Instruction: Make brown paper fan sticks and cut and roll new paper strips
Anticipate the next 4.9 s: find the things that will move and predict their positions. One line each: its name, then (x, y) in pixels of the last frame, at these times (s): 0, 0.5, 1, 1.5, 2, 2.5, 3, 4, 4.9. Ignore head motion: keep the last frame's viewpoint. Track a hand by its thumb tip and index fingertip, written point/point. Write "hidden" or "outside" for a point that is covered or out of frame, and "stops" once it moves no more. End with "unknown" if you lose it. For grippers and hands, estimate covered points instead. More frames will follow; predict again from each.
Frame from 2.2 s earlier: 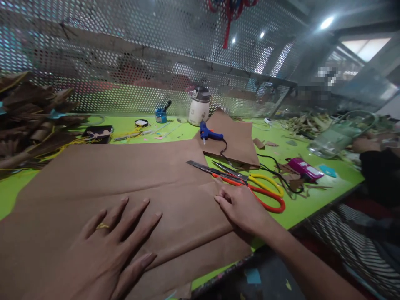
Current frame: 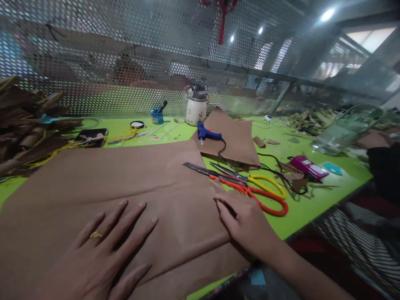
large brown paper sheet: (119, 238) (102, 251) (98, 258) (108, 249) (102, 249) (96, 254) (76, 268) (89, 262) (102, 258)
left hand: (139, 260)/(155, 224) (147, 261)/(158, 223) (143, 268)/(157, 222) (141, 264)/(153, 220) (143, 268)/(154, 223) (148, 266)/(158, 224) (168, 258)/(177, 234) (171, 259)/(183, 229) (154, 299)/(165, 237)
right hand: (222, 205)/(212, 199) (213, 195)/(214, 189) (211, 195)/(203, 187) (211, 194)/(205, 186) (210, 193)/(205, 184) (210, 194)/(205, 183) (189, 268)/(183, 233) outside/(218, 250) (181, 249)/(166, 225)

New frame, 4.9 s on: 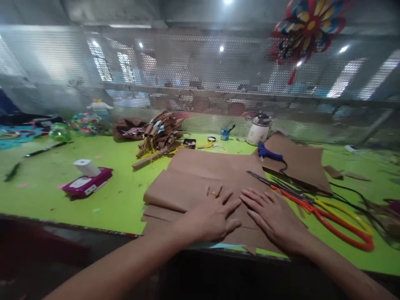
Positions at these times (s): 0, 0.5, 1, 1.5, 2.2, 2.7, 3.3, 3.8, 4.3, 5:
orange and black utility knife: (274, 186) (274, 186) (274, 186) (274, 186) (281, 174) (320, 221) (326, 232) (329, 234) (322, 235) (306, 232)
left hand: (241, 223)/(243, 200) (199, 211)/(204, 190) (171, 204)/(179, 186) unknown
right hand: (252, 214)/(240, 197) (253, 217)/(240, 199) (251, 214)/(240, 199) (251, 210)/(242, 195) (289, 181)/(284, 177) (326, 230)/(308, 217) (339, 245)/(316, 227) (343, 247)/(319, 231) (341, 250)/(317, 232) (322, 247)/(304, 231)

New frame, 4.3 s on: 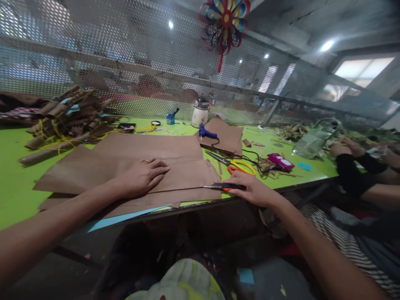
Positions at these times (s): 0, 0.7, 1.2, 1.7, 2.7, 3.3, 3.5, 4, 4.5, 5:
orange and black utility knife: (225, 187) (216, 188) (202, 188) (203, 193) (181, 195) (178, 195) (171, 196) (158, 199) (144, 201) (143, 203)
left hand: (165, 177)/(172, 172) (165, 177)/(171, 172) (164, 178)/(170, 173) (164, 179)/(170, 174) (164, 179)/(170, 175) (161, 177)/(171, 172) (160, 177)/(170, 173) (160, 177)/(170, 173) (159, 182)/(169, 174) (143, 188)/(136, 193)
right hand: (230, 192)/(221, 185) (220, 193)/(213, 187) (205, 193)/(202, 191) (205, 199)/(199, 192) (181, 201)/(176, 195) (181, 201)/(176, 195) (173, 201)/(169, 196) (159, 205)/(156, 200) (144, 209)/(144, 202) (146, 209)/(144, 201)

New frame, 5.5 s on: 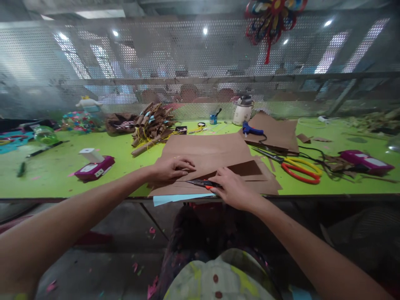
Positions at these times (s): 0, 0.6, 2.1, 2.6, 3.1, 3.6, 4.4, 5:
large brown paper sheet: (203, 160) (202, 158) (206, 161) (207, 164) (197, 166) (199, 164) (210, 167) (210, 157)
orange and black utility knife: (206, 184) (201, 183) (172, 185) (162, 189) (244, 180) (240, 133) (241, 144) (241, 144)
left hand: (189, 173)/(197, 172) (191, 170)/(198, 171) (187, 173)/(198, 172) (189, 173)/(197, 171) (192, 171)/(198, 168) (203, 178)/(196, 174) (204, 179)/(203, 167) (192, 163)/(197, 155)
right hand: (211, 188)/(208, 184) (205, 186)/(203, 183) (174, 189)/(177, 185) (165, 193)/(166, 189) (254, 186)/(242, 179) (243, 137)/(241, 132) (231, 160)/(232, 158) (236, 138)/(230, 147)

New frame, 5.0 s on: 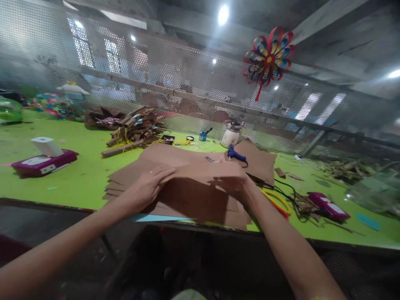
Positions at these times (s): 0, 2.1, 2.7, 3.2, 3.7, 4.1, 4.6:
large brown paper sheet: (188, 177) (184, 214) (195, 232) (184, 168) (184, 163) (185, 159) (173, 179)
cut brown paper piece: hidden hidden hidden (184, 226) (182, 208) (185, 200) (176, 212)
right hand: (218, 163)/(211, 169) (197, 193)/(186, 179) unknown

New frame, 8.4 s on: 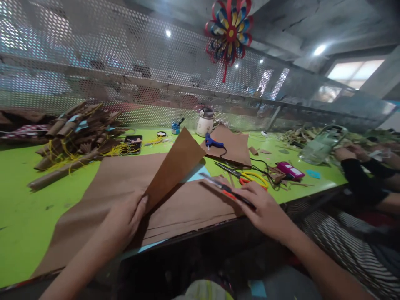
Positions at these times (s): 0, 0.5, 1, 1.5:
large brown paper sheet: (134, 204) (135, 206) (144, 207) (155, 222)
left hand: (148, 199)/(147, 208) (148, 202)/(150, 207) (131, 238)/(163, 216) (28, 257)/(71, 230)
right hand: (240, 199)/(230, 190) (238, 195)/(227, 191) (212, 183)/(203, 172) (222, 190)/(215, 189)

